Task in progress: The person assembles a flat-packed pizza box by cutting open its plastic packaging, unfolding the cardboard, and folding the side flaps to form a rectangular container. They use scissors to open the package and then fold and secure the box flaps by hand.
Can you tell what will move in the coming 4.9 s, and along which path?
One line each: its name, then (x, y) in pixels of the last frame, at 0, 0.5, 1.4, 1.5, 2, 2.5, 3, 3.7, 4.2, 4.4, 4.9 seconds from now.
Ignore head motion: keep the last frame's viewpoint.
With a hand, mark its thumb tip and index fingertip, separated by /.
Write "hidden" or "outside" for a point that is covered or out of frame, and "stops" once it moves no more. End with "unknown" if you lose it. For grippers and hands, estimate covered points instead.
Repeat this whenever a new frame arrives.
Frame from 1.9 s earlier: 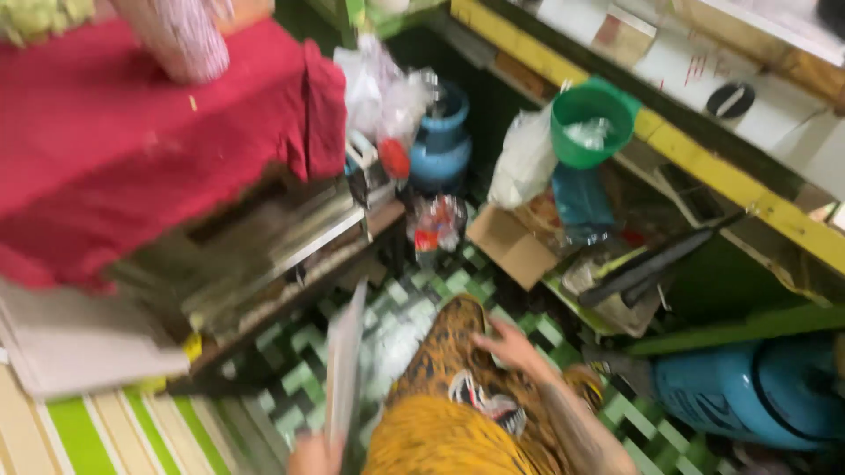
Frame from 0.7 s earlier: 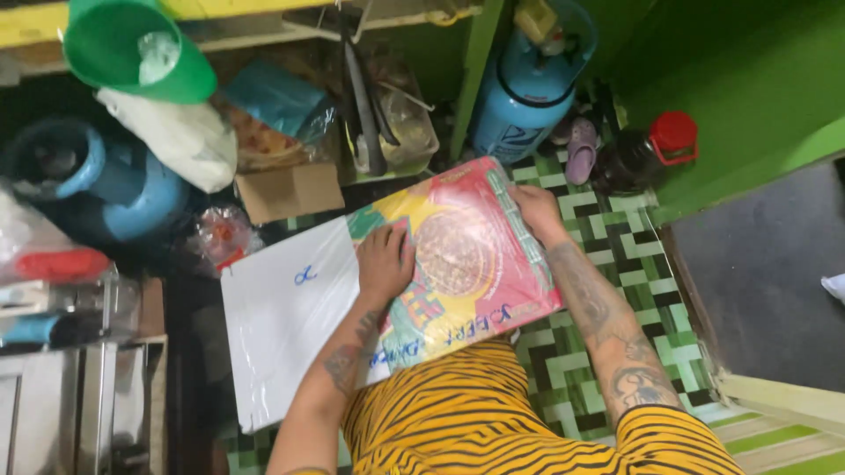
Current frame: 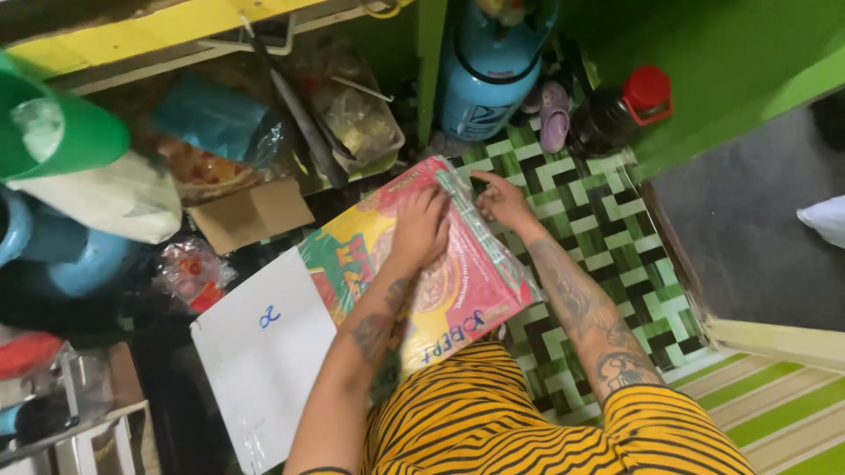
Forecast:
plastic-wrapped pack of flat pizza boxes: (357, 310) (355, 299) (331, 290) (332, 286) (320, 258) (348, 266) (313, 270) (303, 266) (298, 264) stops
yellow-handled scissors: hidden hidden hidden hidden (497, 254) (437, 265) (430, 239) (395, 207) (385, 202) (398, 188) (367, 202)
left hand: (447, 219)/(449, 193) (455, 213)/(458, 192) (451, 199)/(472, 177) (463, 200)/(465, 196) (440, 175)/(445, 171) (331, 213)/(331, 210) (353, 247)/(355, 236) (343, 234)/(341, 235) (341, 226)/(339, 229) (349, 223)/(344, 227) (337, 221)/(333, 230)
right hand: (482, 197)/(472, 175) (471, 203)/(466, 203) (391, 11)/outside (392, 8)/outside (462, 279)/(494, 255) (399, 272)/(423, 258) (411, 252)/(430, 221) (419, 226)/(385, 192) (399, 218)/(381, 189) (412, 201)/(391, 174) (370, 212)/(357, 192)

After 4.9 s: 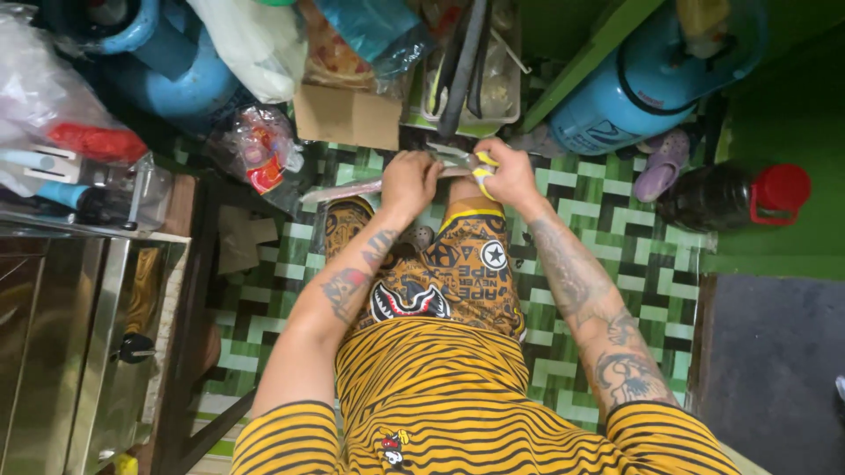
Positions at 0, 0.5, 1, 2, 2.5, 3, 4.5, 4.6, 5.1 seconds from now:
plastic-wrapped pack of flat pizza boxes: (385, 183) (385, 187) (401, 181) (400, 178) (392, 188) (398, 181) (359, 187) (371, 187) (372, 186)
yellow-handled scissors: (475, 161) (474, 162) (480, 188) (459, 186) (478, 177) (431, 206) (426, 185) (436, 189) (589, 176)
left hand: (441, 166)/(432, 172) (420, 194)/(422, 174) (423, 173)/(413, 178) (400, 155)/(396, 159) (424, 192)/(413, 185) (418, 164)/(415, 163) (308, 196)/(306, 190) (316, 201)/(315, 195) (302, 204)/(290, 196)
right hand: (472, 172)/(472, 147) (477, 175)/(469, 150) (499, 200)/(479, 170) (474, 194)/(456, 172) (475, 188)/(474, 163) (440, 194)/(428, 186) (434, 196)/(422, 176) (447, 195)/(441, 178) (574, 194)/(597, 168)

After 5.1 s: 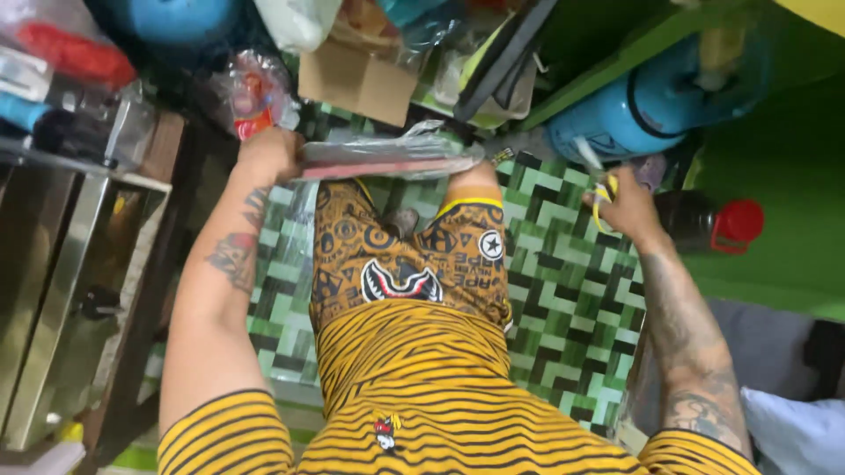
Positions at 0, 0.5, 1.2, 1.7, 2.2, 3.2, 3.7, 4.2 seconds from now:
plastic-wrapped pack of flat pizza boxes: (383, 161) (385, 164) (388, 159) (403, 167) (360, 181) outside outside outside
yellow-handled scissors: (599, 185) (463, 182) (491, 167) (486, 173) (446, 166) (403, 208) (394, 211) (396, 210)
left hand: (307, 168)/(293, 158) (370, 146)/(362, 148) (208, 199)/(204, 203) (363, 176)/(362, 180) (293, 211)/(294, 212) outside outside outside
right hand: (583, 199)/(607, 178) (450, 186)/(450, 172) (482, 179)/(486, 159) (490, 185)/(484, 164) (444, 170)/(439, 154) (393, 230)/(402, 214) (387, 230)/(393, 211) (388, 236)/(394, 217)

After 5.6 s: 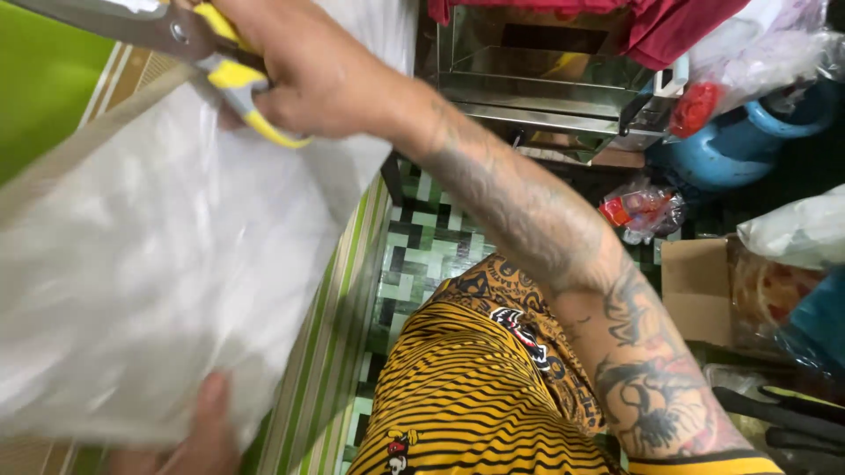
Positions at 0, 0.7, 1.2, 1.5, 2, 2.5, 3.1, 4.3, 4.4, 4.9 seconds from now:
plastic-wrapped pack of flat pizza boxes: (185, 251) (363, 59) (358, 68) (362, 77) (367, 78) (337, 55) stops
yellow-handled scissors: (205, 46) (399, 166) (570, 288) (599, 336) (582, 307) (505, 204) hidden hidden hidden hidden
left hand: (222, 383)/(191, 373) (362, 177)/(356, 185) (345, 148)/(328, 136) (335, 135)/(327, 118) (342, 138)/(326, 121) (522, 208)/(520, 224) outside (347, 173)/(336, 157) (348, 173)/(337, 157) (344, 142)/(340, 130)
right hand: (227, 118)/(187, 31) (412, 177)/(395, 149) (551, 280)/(575, 270) (571, 324)/(588, 326) (565, 311)/(586, 304) (498, 240)/(528, 190) (532, 265)/(553, 238) (340, 151)/(342, 139) (342, 148)/(345, 138) (352, 140)/(349, 136)

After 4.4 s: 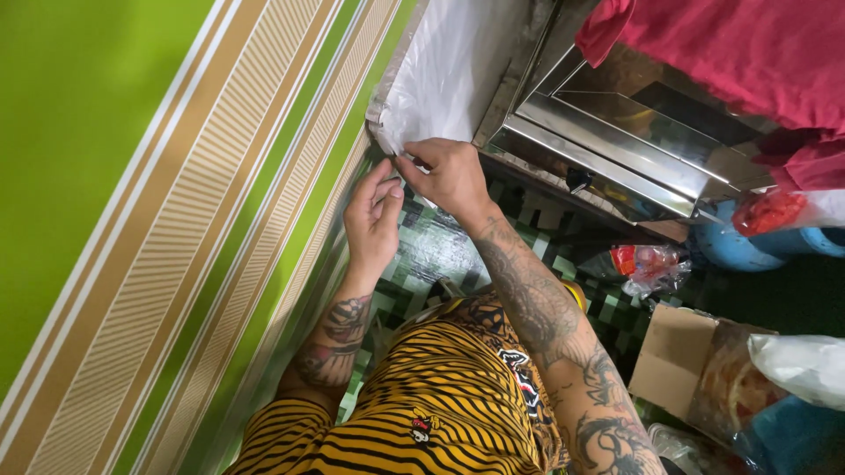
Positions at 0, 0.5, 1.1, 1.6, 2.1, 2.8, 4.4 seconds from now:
plastic-wrapped pack of flat pizza boxes: (436, 73) (436, 73) (437, 62) (445, 55) (450, 44) (471, 136) (471, 136)
single flat cardboard pizza box: hidden hidden (412, 134) (403, 130) (392, 163) (371, 248) (571, 373)
left hand: (397, 191)/(386, 165) (404, 157)/(403, 140) (410, 153)/(405, 134) (412, 139)/(404, 162) (377, 182)/(374, 191) (354, 357)/(311, 287) unknown
right hand: (398, 160)/(404, 147) (414, 156)/(412, 150) (435, 113)/(434, 107) (435, 141)/(437, 93) (465, 114)/(468, 110) (381, 355)/(364, 316) outside

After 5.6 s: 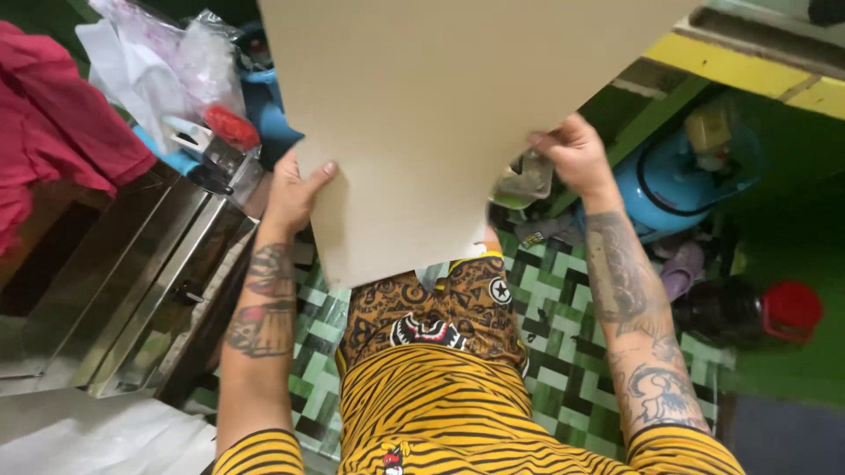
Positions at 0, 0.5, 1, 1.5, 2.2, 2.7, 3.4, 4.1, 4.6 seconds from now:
single flat cardboard pizza box: (429, 99) (417, 170) (419, 165) (423, 166) (430, 247) (421, 229) (428, 224) (423, 219) (421, 206)
left hand: (341, 159)/(331, 153) (352, 196)/(344, 175) (344, 184)/(334, 162) (308, 101)/(294, 51) (433, 317)/(430, 311) (431, 287)/(413, 285) (393, 273)/(377, 274) (393, 223)/(375, 240) (422, 217)/(420, 205)
right hand: (529, 142)/(537, 116) (506, 185)/(501, 163) (496, 174)/(496, 156) (443, 260)/(437, 274) (461, 333)/(466, 313) (449, 289)/(474, 284) (489, 267)/(514, 276) (458, 240)/(459, 223) (454, 227)/(451, 216)

